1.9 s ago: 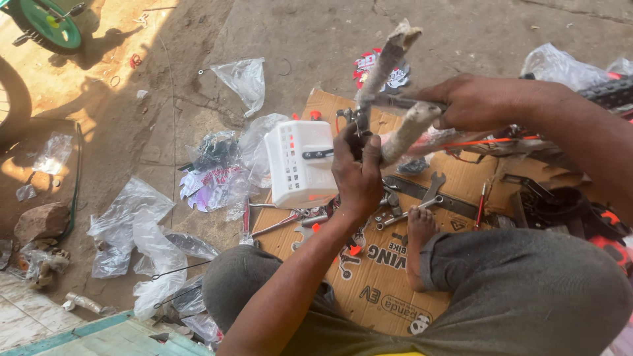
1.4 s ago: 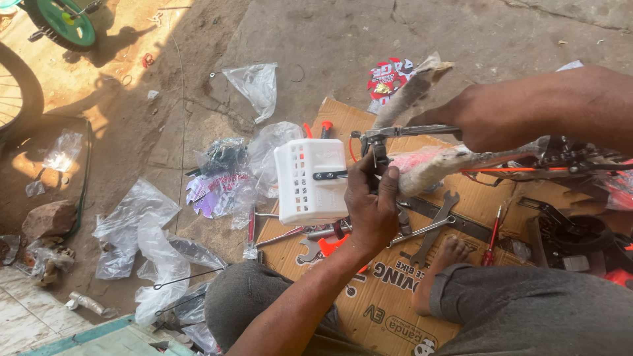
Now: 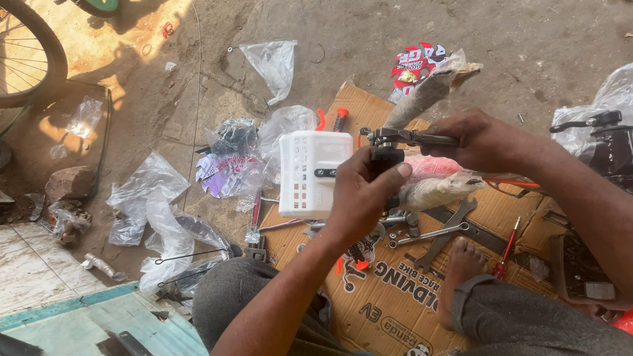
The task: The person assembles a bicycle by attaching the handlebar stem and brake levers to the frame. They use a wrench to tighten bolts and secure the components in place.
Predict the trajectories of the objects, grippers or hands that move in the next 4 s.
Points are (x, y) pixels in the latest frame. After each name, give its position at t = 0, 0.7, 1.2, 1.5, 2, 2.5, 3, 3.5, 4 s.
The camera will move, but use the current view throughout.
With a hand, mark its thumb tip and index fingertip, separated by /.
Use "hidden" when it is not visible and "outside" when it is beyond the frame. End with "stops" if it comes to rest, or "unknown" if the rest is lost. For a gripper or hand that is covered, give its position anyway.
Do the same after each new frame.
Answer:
metal pliers: (410, 137) (429, 129) (425, 130) (430, 129) (427, 129) (430, 123) (430, 124) (481, 119) (525, 158)
wrapped bicycle front fork: (425, 158) (424, 159) (422, 160) (424, 158) (422, 159) (428, 159) (426, 159) (405, 167) (405, 167)
black brake caliper: (384, 151) (382, 153) (384, 152) (379, 152) (378, 153) (383, 152) (378, 154) (358, 185) (358, 185)
left hand: (402, 169)/(396, 165) (416, 172)/(383, 169) (418, 160)/(389, 170) (418, 149)/(396, 168) (381, 140)/(407, 159) (379, 139)/(406, 160) (417, 143)/(409, 166) (371, 108)/(360, 130) (443, 272)/(453, 229)
right hand: (430, 152)/(422, 145) (507, 124)/(475, 117) (475, 138)/(456, 127) (473, 134)/(457, 125) (469, 142)/(450, 120) (480, 137)/(488, 138) (461, 144)/(445, 123) (509, 145)/(505, 138) (480, 202)/(441, 170)

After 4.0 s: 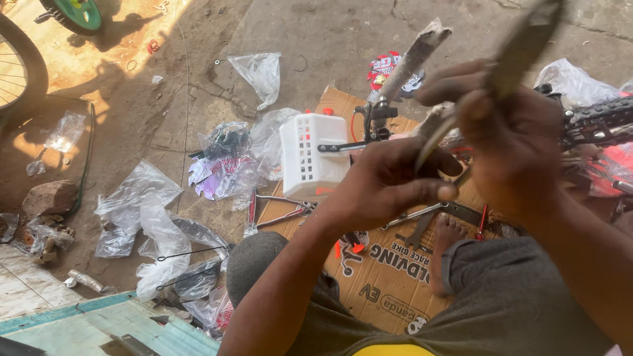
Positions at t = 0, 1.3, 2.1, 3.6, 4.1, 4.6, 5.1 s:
metal pliers: (500, 84) (336, 109) (345, 108) (347, 112) (356, 66) (495, 43) (489, 83)
wrapped bicycle front fork: (410, 104) (422, 118) (425, 116) (420, 117) (420, 108) (405, 110) (403, 108)
black brake caliper: (376, 121) (382, 134) (383, 134) (379, 126) (379, 123) (374, 120) (372, 122)
left hand: (448, 191)/(449, 167) (300, 129)/(312, 106) (314, 116)/(320, 91) (331, 136)/(319, 146) (355, 101)/(329, 116) (350, 89)/(346, 93) (360, 94)/(354, 102)
right hand: (476, 107)/(438, 108) (394, 127)/(392, 94) (394, 123)/(392, 94) (395, 129)/(390, 87) (432, 71)/(408, 74) (500, 22)/(467, 49) (480, 73)/(465, 85)

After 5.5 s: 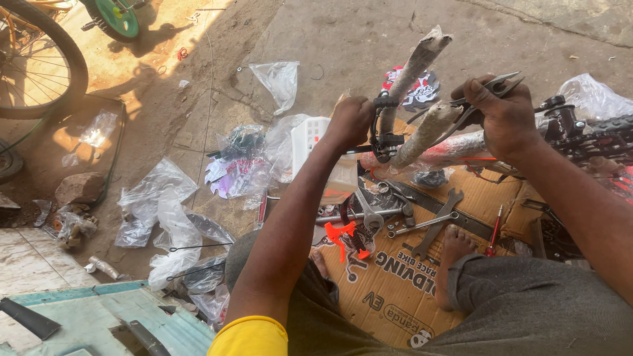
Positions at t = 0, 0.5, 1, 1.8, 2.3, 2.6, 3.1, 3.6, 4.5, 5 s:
metal pliers: (485, 97) (470, 103) hidden hidden (364, 207) stops
left hand: (368, 104)/(367, 119) (370, 102)/(373, 119) (380, 105)/(392, 114) (377, 103)/(387, 110) (360, 105)/(359, 103) (371, 108)/(366, 113) (374, 109)/(376, 94) (377, 114)/(377, 105) (370, 112)/(384, 123) (371, 104)/(384, 112)
right hand: (472, 86)/(461, 95) (447, 113)/(440, 118) (398, 201)/(405, 203) (404, 156)/(383, 136) (406, 157)/(398, 141) (406, 158)/(400, 142) (407, 158)/(398, 141) (404, 155)/(398, 143) stops

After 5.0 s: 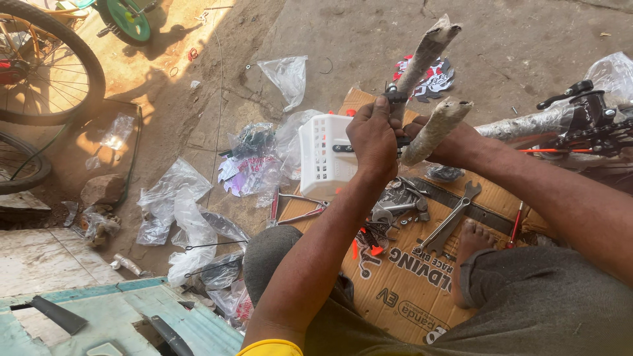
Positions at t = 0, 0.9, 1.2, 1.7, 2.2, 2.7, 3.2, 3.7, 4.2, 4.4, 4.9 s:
metal pliers: (374, 203) (374, 203) (374, 203) (374, 203) (374, 203) (374, 203) (374, 203) (374, 203) (374, 206) (374, 205) (399, 225)
wrapped bicycle front fork: (423, 109) (423, 110) (424, 111) (431, 111) (426, 104) (420, 110) (423, 116) (432, 115) (437, 126) (440, 123) (440, 119)
black brake caliper: (396, 117) (389, 104) (390, 107) (389, 109) (385, 102) (389, 121) (389, 126) (394, 120) (397, 120) stops
left hand: (379, 98)/(392, 106) (398, 106)/(382, 88) (408, 121)/(404, 123) (415, 121)/(420, 135) (407, 114)/(415, 124) (386, 128)/(376, 137) (385, 125)/(371, 143) (390, 123)/(378, 138) (393, 121)/(381, 137) (395, 125)/(386, 137) (391, 124)/(378, 122)
right hand: (411, 150)/(410, 133) (408, 149)/(407, 137) (418, 102)/(429, 78) (398, 101)/(409, 67) (391, 95)/(406, 59) (407, 151)/(403, 129) (418, 148)/(416, 141) (416, 151)/(417, 143) (371, 230)/(362, 210) (365, 224)/(358, 213) (405, 243)/(391, 227)

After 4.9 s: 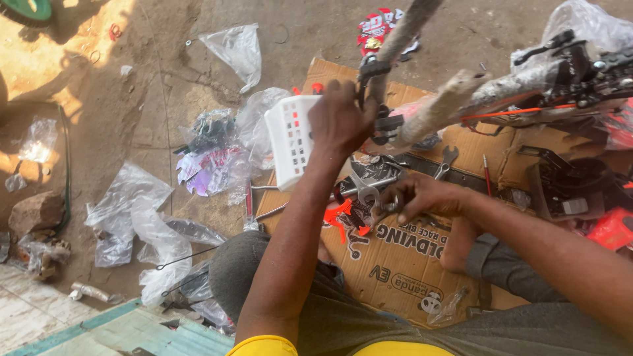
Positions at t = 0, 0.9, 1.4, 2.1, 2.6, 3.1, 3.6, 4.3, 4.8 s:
metal pliers: (391, 206) (372, 183) (403, 158) (398, 160) (393, 169) (388, 177) stops
wrapped bicycle front fork: (420, 87) (389, 82) (412, 88) (416, 85) (420, 88) (419, 87) (416, 84) (413, 81) (418, 84)
black brake caliper: (376, 97) (315, 90) (359, 107) (381, 101) (378, 98) (363, 93) (359, 98) stops
left hand: (368, 98)/(354, 97) (348, 90)/(336, 91) (372, 85)/(362, 82) (380, 76)/(380, 73) (379, 77)/(372, 65) (338, 104)/(341, 95) (361, 106)/(351, 112) (359, 102)/(346, 109) (359, 100)/(342, 83)
right hand: (398, 222)/(381, 208) (364, 206)/(362, 196) (397, 178)/(386, 144) (389, 170)/(393, 149) (408, 167)/(403, 145) (388, 104)/(383, 103) (392, 105)/(386, 103) (379, 115)/(367, 106) (386, 106)/(371, 104)

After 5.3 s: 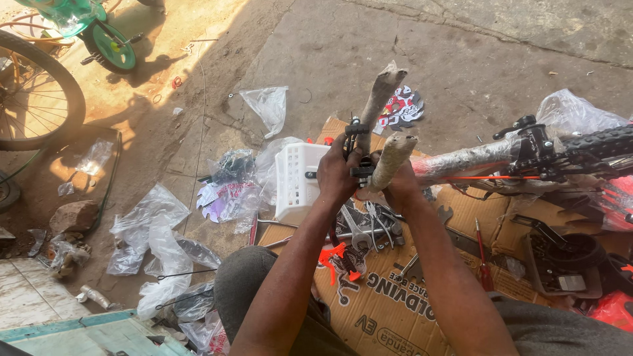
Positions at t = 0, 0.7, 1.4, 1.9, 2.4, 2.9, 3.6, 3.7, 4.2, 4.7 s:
black brake caliper: (356, 151) (358, 149) (338, 155) (319, 157) (317, 155) (345, 163) (330, 164) (326, 167) (326, 157) (328, 151)
left hand: (359, 150)/(347, 135) (361, 149)/(350, 133) (345, 147)/(340, 142) (335, 148)/(329, 138) (331, 133)/(329, 138) (364, 131)/(350, 136) (354, 125)/(354, 145) (354, 126)/(351, 146) (351, 119)/(355, 139) (353, 116)/(350, 135)
right hand: (375, 156)/(371, 156) (371, 167)/(366, 161) (351, 189)/(346, 195) (342, 174)/(336, 176) (338, 189)/(342, 176) (342, 194)/(343, 192) (334, 204)/(337, 196) (345, 192)/(351, 186) (348, 188)/(371, 178) (353, 183)/(364, 177)

